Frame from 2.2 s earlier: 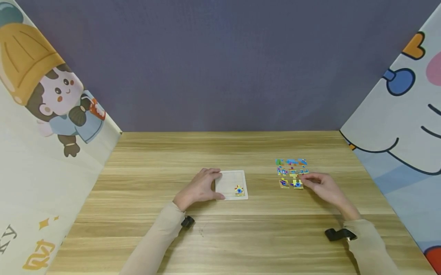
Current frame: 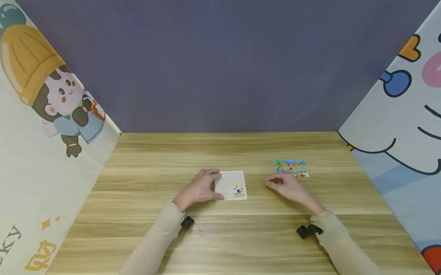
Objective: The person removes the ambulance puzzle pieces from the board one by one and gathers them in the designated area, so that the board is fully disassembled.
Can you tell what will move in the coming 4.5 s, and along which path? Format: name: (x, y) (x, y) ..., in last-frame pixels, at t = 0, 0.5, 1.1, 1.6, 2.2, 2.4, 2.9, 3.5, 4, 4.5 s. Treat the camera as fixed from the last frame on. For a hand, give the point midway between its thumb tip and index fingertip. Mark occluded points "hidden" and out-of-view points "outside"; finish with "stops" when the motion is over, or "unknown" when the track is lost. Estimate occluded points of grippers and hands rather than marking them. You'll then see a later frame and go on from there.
yellow corner puzzle piece with blue wheel: (238, 191) (238, 191) (238, 191) (238, 191) (238, 191) (238, 190) (238, 191) (242, 190) (250, 189) (261, 188)
right hand: (268, 184) (254, 186) (242, 190) (240, 191) (240, 192) (240, 192) (242, 191) (245, 187) (252, 185) (264, 184)

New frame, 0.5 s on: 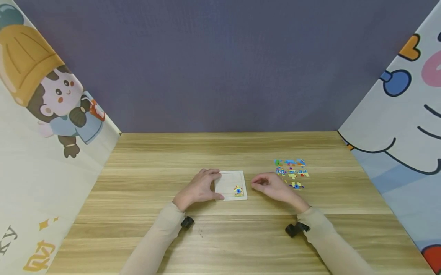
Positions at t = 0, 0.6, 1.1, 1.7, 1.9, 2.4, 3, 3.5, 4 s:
yellow corner puzzle piece with blue wheel: (238, 191) (238, 191) (238, 191) (238, 191) (238, 190) (238, 191) (242, 190) (250, 189) (261, 188)
right hand: (254, 186) (242, 190) (240, 191) (240, 192) (240, 192) (241, 191) (245, 187) (252, 185) (264, 184)

